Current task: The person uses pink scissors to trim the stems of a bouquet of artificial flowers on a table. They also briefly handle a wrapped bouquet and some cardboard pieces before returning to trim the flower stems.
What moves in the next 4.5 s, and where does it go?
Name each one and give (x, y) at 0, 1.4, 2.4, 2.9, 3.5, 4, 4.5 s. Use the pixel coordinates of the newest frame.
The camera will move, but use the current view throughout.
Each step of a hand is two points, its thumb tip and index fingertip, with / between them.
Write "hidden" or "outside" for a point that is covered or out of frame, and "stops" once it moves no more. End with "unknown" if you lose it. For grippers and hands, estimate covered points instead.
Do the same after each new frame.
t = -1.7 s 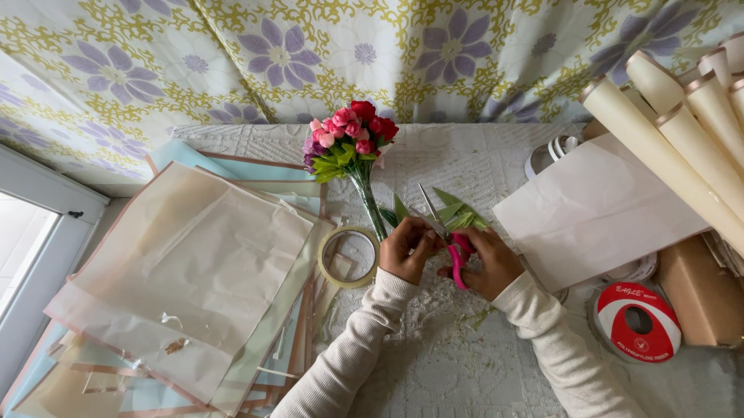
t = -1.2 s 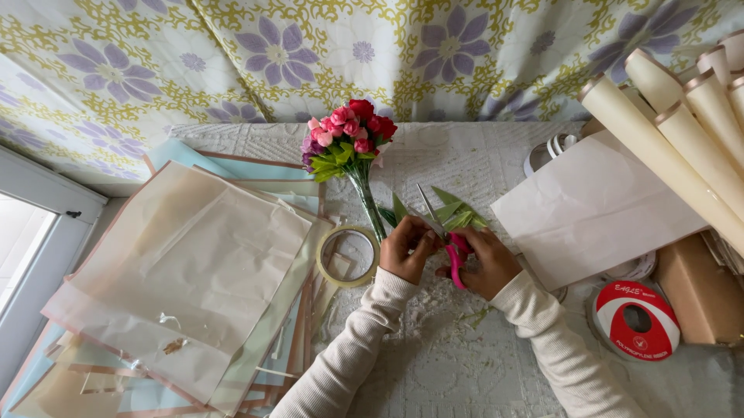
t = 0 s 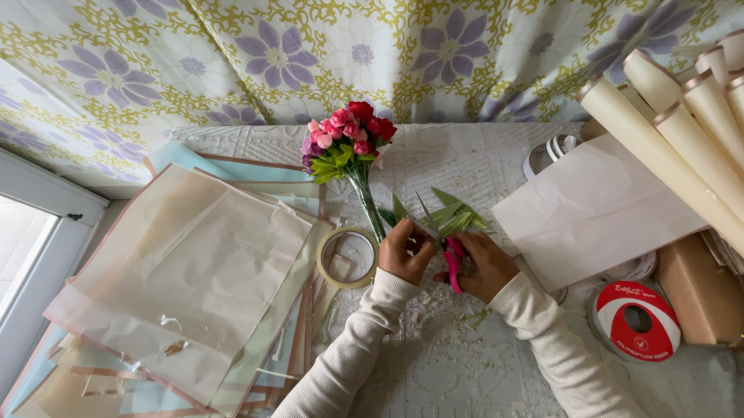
left hand: (429, 240)/(426, 243) (434, 247)/(429, 244) (440, 240)/(436, 236) (439, 234)/(436, 230) (433, 235)/(432, 230) stops

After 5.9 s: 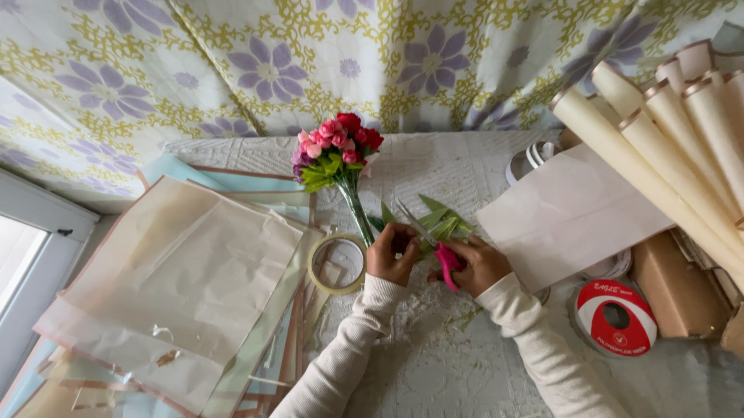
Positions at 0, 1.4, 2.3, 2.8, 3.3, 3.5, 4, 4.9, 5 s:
right hand: (449, 273)/(440, 247) (445, 273)/(440, 244) (451, 280)/(444, 253) (437, 279)/(441, 252) (448, 278)/(441, 250) (449, 278)/(442, 251) (431, 281)/(446, 254) (424, 286)/(438, 251) (423, 286)/(437, 251)

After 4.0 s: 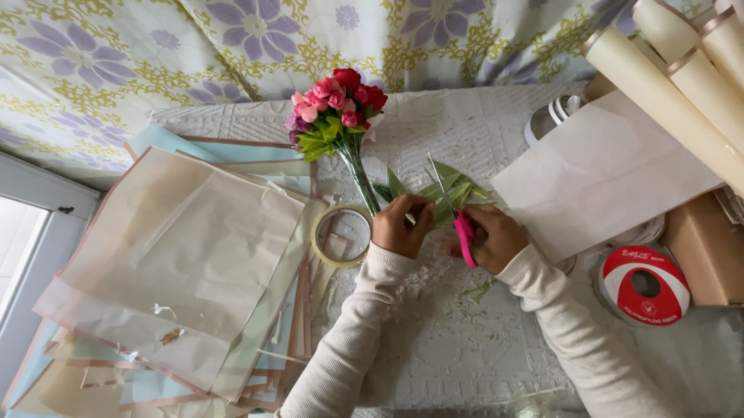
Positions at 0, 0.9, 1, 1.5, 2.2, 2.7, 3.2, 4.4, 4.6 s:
small pale green leaf scrap: (436, 203) (430, 203) (426, 200) (417, 194) (416, 198) (412, 190) (400, 182) (423, 196) (435, 203)
left hand: (429, 205)/(428, 204) (423, 200)/(424, 199) (420, 199)/(421, 198) (413, 192)/(417, 194) (412, 200)/(411, 202) (408, 191)/(411, 190) (393, 187)/(396, 182) (417, 196)/(414, 195) (431, 202)/(428, 200)
right hand: (442, 252)/(457, 223) (434, 258)/(448, 221) (433, 258)/(448, 220) (463, 246)/(454, 212) (474, 233)/(460, 210) (463, 237)/(456, 211) (464, 243)/(459, 218) (447, 258)/(449, 228) (448, 247)/(453, 226)

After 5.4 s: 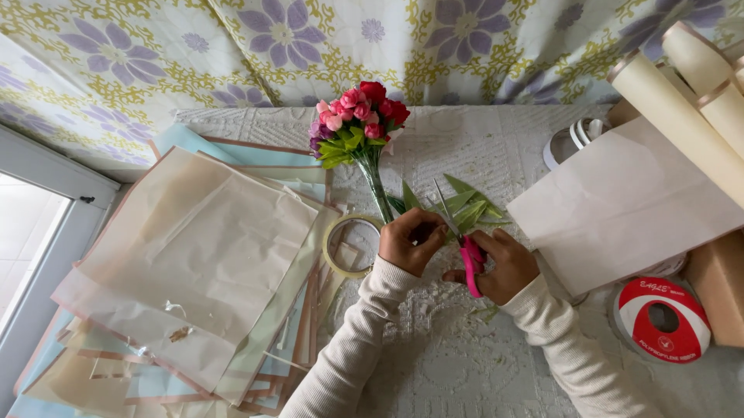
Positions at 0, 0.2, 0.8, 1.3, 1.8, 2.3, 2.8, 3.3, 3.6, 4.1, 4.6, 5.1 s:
small pale green leaf scrap: (449, 228) (447, 225) (448, 225) (445, 222) (440, 223) stops
left hand: (445, 226)/(444, 222) (441, 226)/(441, 221) (442, 227)/(441, 222) (438, 224)/(438, 219) (436, 222)/(434, 221) (435, 221)/(430, 218) (441, 220)/(437, 218) (432, 215)/(431, 216) (438, 220)/(436, 219) (434, 218)/(433, 216) (438, 220)/(436, 218) (432, 215)/(432, 215)
right hand: (445, 278)/(473, 258) (443, 281)/(470, 258) (442, 281)/(472, 262) (446, 274)/(466, 253) (443, 280)/(464, 254) (441, 284)/(461, 254) (452, 272)/(458, 248) (444, 271)/(467, 250) (443, 275)/(466, 249) (449, 273)/(462, 249) (449, 276)/(462, 250) (444, 273)/(462, 256)

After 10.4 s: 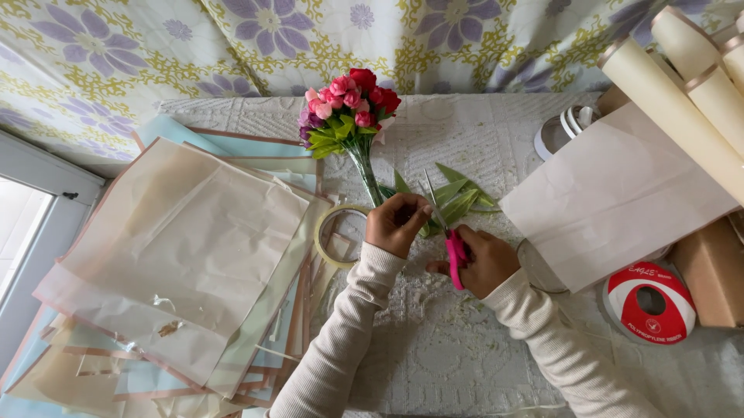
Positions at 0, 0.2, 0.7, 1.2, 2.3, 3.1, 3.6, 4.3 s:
pink-handled scissors: (449, 233) (448, 233) (449, 232) (448, 233) (451, 238) (484, 220) (495, 217) (483, 226)
left hand: (431, 207)/(428, 205) (434, 210)/(430, 208) (432, 209)/(429, 206) (432, 210)/(429, 207) (429, 207)/(426, 209) (450, 229)/(448, 224) (500, 304)/(479, 245) (443, 212)/(443, 206)
right hand: (435, 267)/(452, 242) (429, 268)/(453, 242) (454, 259)/(452, 240) (440, 269)/(451, 242) (433, 274)/(457, 253) (466, 248)/(483, 237) (474, 240)/(485, 226) (464, 250)/(470, 216)

